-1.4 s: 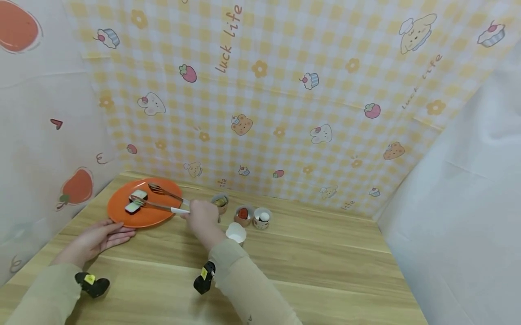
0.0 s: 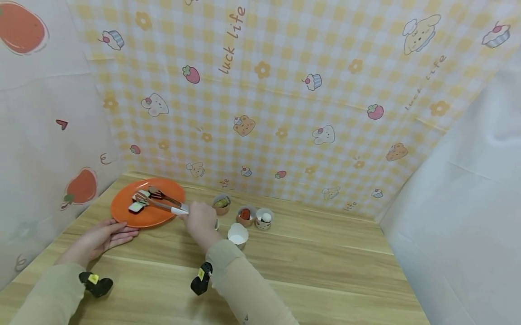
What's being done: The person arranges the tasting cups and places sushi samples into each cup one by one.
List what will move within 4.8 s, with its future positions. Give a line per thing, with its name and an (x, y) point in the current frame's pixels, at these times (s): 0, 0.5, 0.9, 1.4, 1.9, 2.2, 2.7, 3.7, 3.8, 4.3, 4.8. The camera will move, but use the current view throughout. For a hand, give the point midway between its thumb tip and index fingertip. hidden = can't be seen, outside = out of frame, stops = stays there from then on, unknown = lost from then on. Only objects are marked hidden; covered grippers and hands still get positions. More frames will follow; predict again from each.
metal tongs with white handles: (168, 204) (170, 204) (172, 204) (172, 203) (174, 203) (175, 203) (178, 203) (179, 207) (180, 208) (194, 212) (208, 217)
seaweed-wrapped sushi piece: (142, 196) (145, 196) (146, 196) (144, 194) (144, 194) (144, 193) (143, 192) (137, 192) (138, 192) (152, 197) (165, 199)
right hand: (180, 219) (182, 217) (183, 217) (184, 216) (186, 216) (189, 216) (193, 216) (198, 219) (199, 220) (213, 226) (226, 232)

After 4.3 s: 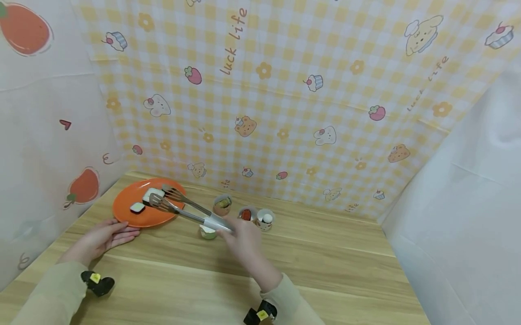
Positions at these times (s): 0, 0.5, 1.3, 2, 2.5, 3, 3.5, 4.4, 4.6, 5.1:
metal tongs with white handles: (195, 212) (209, 217) (230, 222) (243, 228) (246, 232) (245, 232) (244, 235) stops
seaweed-wrapped sushi piece: (153, 197) (166, 199) (190, 205) (206, 213) (210, 217) (209, 218) (209, 220) (209, 227) stops
right hand: (214, 226) (227, 232) (248, 239) (261, 246) (264, 251) (264, 251) stops

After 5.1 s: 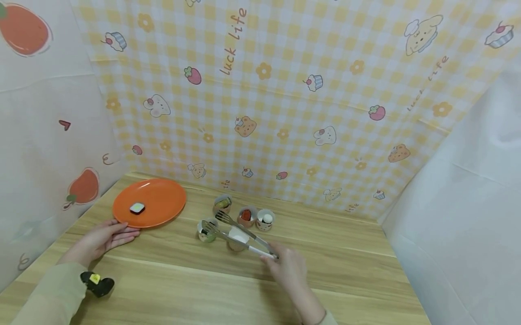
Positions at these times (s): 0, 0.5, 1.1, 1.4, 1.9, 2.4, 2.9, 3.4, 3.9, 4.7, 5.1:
metal tongs with white handles: (242, 237) (239, 235) (233, 229) (230, 227) (223, 221) (212, 216) (199, 212) (191, 206) (184, 203) (169, 210) (168, 212)
right hand: (260, 253) (257, 250) (251, 243) (248, 241) (240, 233) (230, 228) (216, 222) (208, 215) (201, 212) (186, 220) (184, 224)

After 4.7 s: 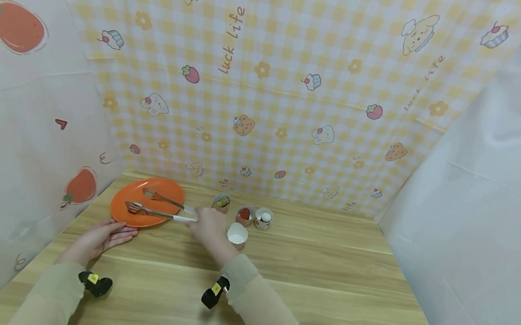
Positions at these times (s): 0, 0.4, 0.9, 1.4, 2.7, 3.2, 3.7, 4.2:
right hand: (184, 219) (182, 223) (179, 229) stops

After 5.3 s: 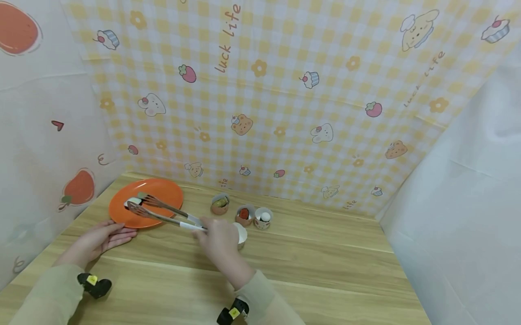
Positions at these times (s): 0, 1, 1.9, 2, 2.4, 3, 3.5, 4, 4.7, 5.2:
metal tongs with white handles: (171, 215) (186, 222) (204, 223) (206, 222) (214, 221) (232, 220) (248, 224) (258, 227) (272, 236) (279, 243)
small sushi roll with green center: (133, 203) (146, 210) (164, 207) (166, 207) (171, 205) (189, 202) (207, 208) (217, 211) (230, 219) (237, 226)
right hand: (189, 227) (205, 235) (224, 236) (225, 237) (235, 237) (253, 236) (270, 240) (279, 242) (293, 251) (300, 259)

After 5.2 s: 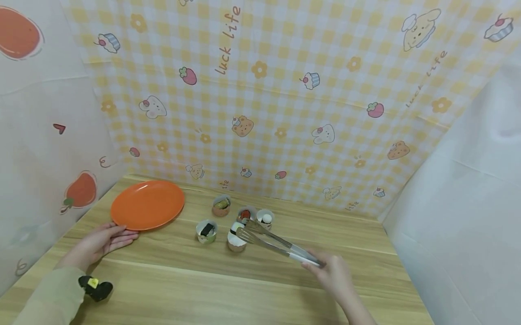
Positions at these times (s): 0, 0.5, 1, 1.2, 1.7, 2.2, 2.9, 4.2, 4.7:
metal tongs with white handles: (280, 245) (280, 247) (281, 249) (281, 249) (281, 251) (282, 252) (288, 247) (321, 236) (328, 237)
small sushi roll with green center: (238, 228) (239, 232) (238, 234) (242, 248) stops
right hand: (301, 261) (303, 264) (302, 265) (302, 265) (302, 266) (302, 268) (309, 265) (334, 260) (340, 260)

